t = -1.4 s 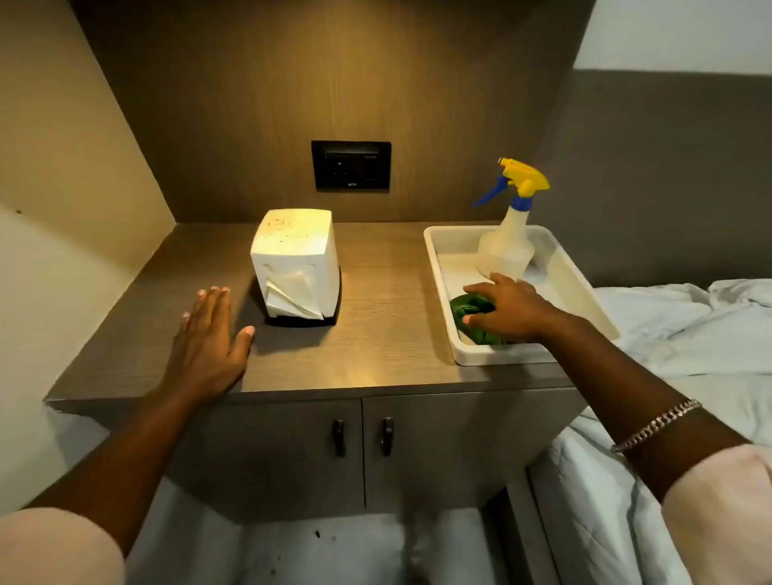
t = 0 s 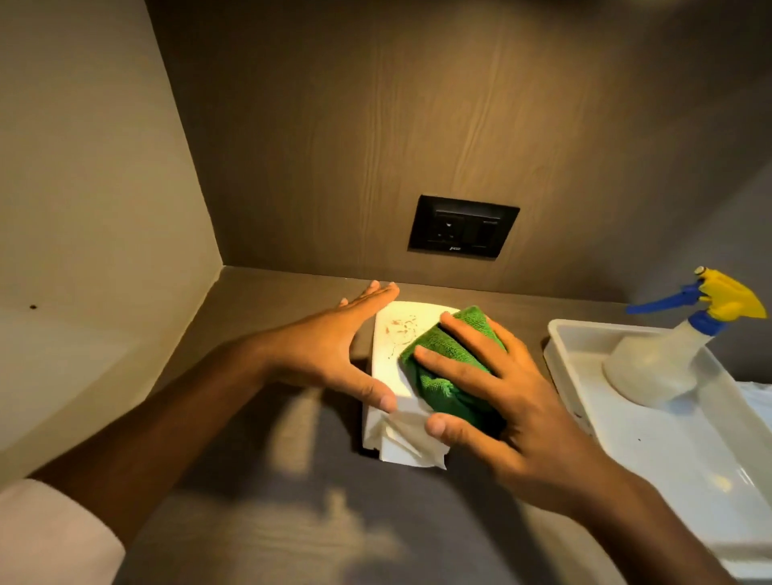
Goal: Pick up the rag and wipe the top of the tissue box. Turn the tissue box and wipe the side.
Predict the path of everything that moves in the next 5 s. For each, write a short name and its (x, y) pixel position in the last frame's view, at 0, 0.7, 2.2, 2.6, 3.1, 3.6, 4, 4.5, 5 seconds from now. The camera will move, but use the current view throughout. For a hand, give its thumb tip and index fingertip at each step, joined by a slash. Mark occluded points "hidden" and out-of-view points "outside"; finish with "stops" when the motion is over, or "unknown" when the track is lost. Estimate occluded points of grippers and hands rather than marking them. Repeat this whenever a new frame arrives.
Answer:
green rag: (454, 365) (446, 321) (515, 458) (486, 467) (483, 400) (485, 396) (439, 543) (523, 456) (560, 392)
white tissue box: (408, 380) (408, 382) (419, 394) (440, 409) (431, 407) (433, 404) (427, 382) (415, 422) (461, 485)
left hand: (391, 407)/(400, 283) (395, 409)/(403, 288) (414, 424)/(459, 319) (487, 365)/(486, 310) (475, 365)/(480, 313) (472, 365)/(478, 312) (462, 340)/(456, 314) (425, 331)/(396, 347) (445, 434)/(416, 437)
right hand: (432, 421)/(420, 347) (430, 343)/(422, 304) (533, 417)/(544, 384) (517, 438)/(537, 404) (484, 407)/(502, 381) (489, 402)/(500, 378) (434, 544)/(453, 486) (579, 443)/(543, 437) (601, 373)/(566, 365)

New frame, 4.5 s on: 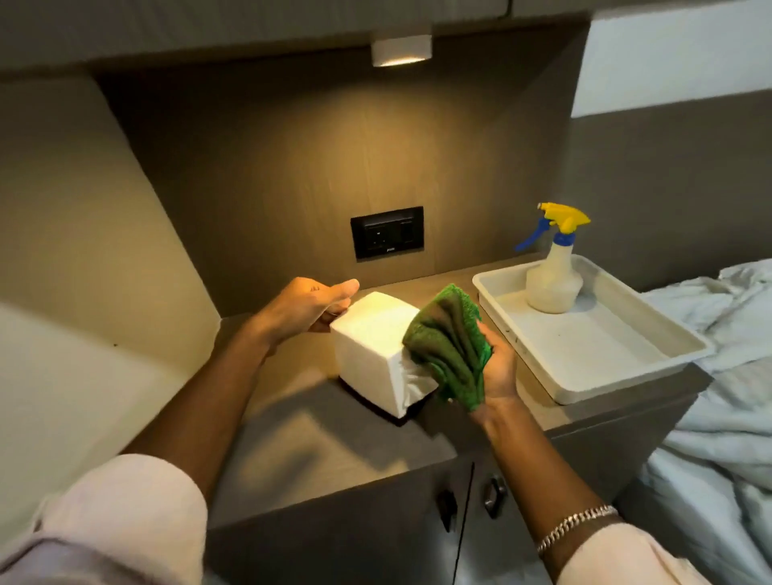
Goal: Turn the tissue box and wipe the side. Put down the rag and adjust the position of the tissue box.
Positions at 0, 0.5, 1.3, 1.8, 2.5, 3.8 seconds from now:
green rag: (449, 345) (465, 303) (421, 400) (422, 401) (568, 343) (593, 346)
white tissue box: (380, 352) (413, 369) (414, 366) (418, 365) (404, 371) (428, 347)
left hand: (358, 282)/(352, 308) (380, 326)/(371, 343) (423, 339)/(439, 303) (419, 336)/(435, 300) (405, 375)/(405, 347) (397, 370)/(381, 344)
right hand: (472, 320)/(446, 320) (480, 280)/(456, 282) (405, 400)/(458, 379) (401, 397)/(454, 378) (561, 348)/(562, 295) (491, 299)/(432, 320)

